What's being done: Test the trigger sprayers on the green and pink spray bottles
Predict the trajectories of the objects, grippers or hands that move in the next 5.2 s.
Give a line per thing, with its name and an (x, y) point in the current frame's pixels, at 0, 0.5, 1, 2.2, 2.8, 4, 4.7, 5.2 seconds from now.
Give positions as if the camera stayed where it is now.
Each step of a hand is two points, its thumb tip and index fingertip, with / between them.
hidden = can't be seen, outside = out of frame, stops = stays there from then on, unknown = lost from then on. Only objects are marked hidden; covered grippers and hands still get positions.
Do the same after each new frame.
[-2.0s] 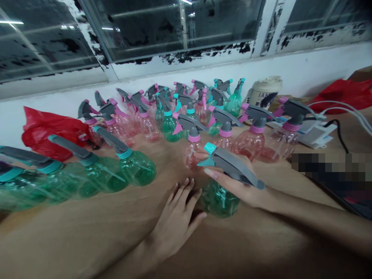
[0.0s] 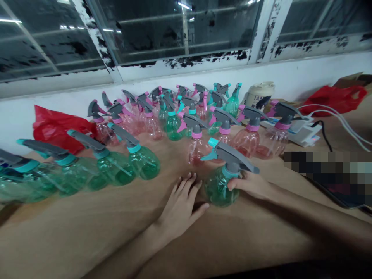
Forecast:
green spray bottle: (223, 180) (216, 182) (174, 167) (169, 151) stops
pink spray bottle: (197, 144) (197, 144) (197, 144) (197, 144) (197, 144) (215, 188) (232, 184) (235, 172)
left hand: (207, 205)/(203, 184) (195, 210)/(192, 188) (171, 220)/(170, 198) (175, 203)/(180, 189) (188, 199)/(195, 188) (215, 209)/(203, 179) (231, 209)/(216, 176) (212, 199)/(207, 171)
right hand: (217, 185)/(215, 169) (220, 197)/(227, 173) (168, 179)/(182, 156) (193, 156)/(196, 152) (192, 150)/(203, 134) (227, 203)/(220, 168) (223, 164)/(226, 162) (220, 160)/(218, 153)

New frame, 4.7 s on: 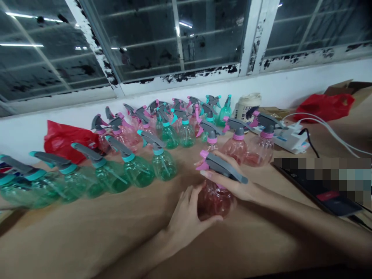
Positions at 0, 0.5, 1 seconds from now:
pink spray bottle: (216, 192) (215, 180) (217, 175)
left hand: (219, 217)/(205, 185) (202, 207)/(198, 180) (200, 205)/(199, 180)
right hand: (203, 174)/(208, 171) (203, 170)/(202, 163) (210, 162)/(201, 158)

